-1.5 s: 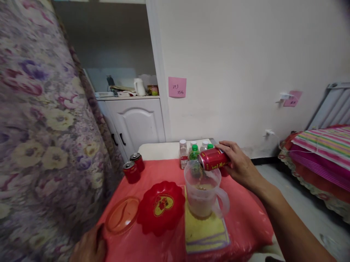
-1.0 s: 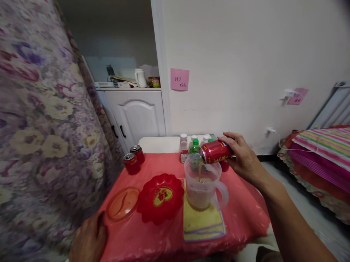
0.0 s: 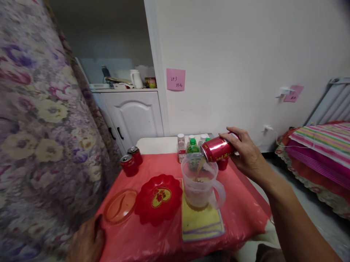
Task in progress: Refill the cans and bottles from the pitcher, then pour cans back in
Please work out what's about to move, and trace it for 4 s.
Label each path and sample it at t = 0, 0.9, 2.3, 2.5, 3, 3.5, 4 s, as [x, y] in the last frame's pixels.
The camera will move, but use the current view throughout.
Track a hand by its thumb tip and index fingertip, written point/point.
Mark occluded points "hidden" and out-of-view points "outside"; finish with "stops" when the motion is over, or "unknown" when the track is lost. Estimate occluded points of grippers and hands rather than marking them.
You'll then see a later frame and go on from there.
red drink can: [217, 148] [216, 150] [204, 155] [202, 159] [200, 159] [204, 160] [207, 155]
left hand: [99, 225]/[100, 217] [99, 226]/[100, 217] [98, 228]/[101, 217] [99, 229]/[101, 217] [100, 228]/[101, 216] [100, 227]/[104, 214] [82, 231]/[88, 215]
right hand: [230, 150]/[219, 135] [231, 150]/[218, 136] [218, 148]/[201, 142] [215, 152]/[197, 146] [214, 154]/[196, 148] [219, 153]/[200, 146] [225, 152]/[207, 145]

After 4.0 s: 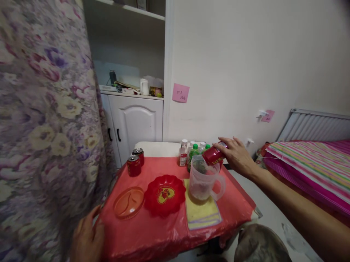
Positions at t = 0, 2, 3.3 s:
red drink can: [213, 154] hidden [204, 229]
orange plastic lid: [129, 202] [128, 206] [164, 201]
left hand: [100, 218]/[101, 207] [125, 221]/[129, 223] [160, 212]/[165, 211]

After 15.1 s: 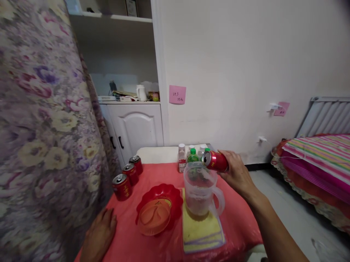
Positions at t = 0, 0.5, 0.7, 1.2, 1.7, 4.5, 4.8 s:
right hand: [221, 169]/[217, 152] [223, 170]/[215, 153] [223, 170]/[215, 153] [224, 169]/[215, 154] [224, 169]/[213, 153] [227, 165]/[215, 152] [227, 165]/[214, 152]

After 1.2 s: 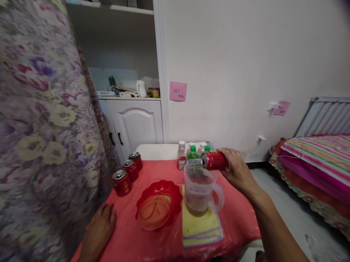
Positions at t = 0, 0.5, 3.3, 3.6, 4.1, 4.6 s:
right hand: [224, 167]/[215, 151] [224, 166]/[214, 151] [227, 163]/[216, 149] [227, 162]/[215, 149] [227, 161]/[214, 148] [226, 157]/[214, 146]

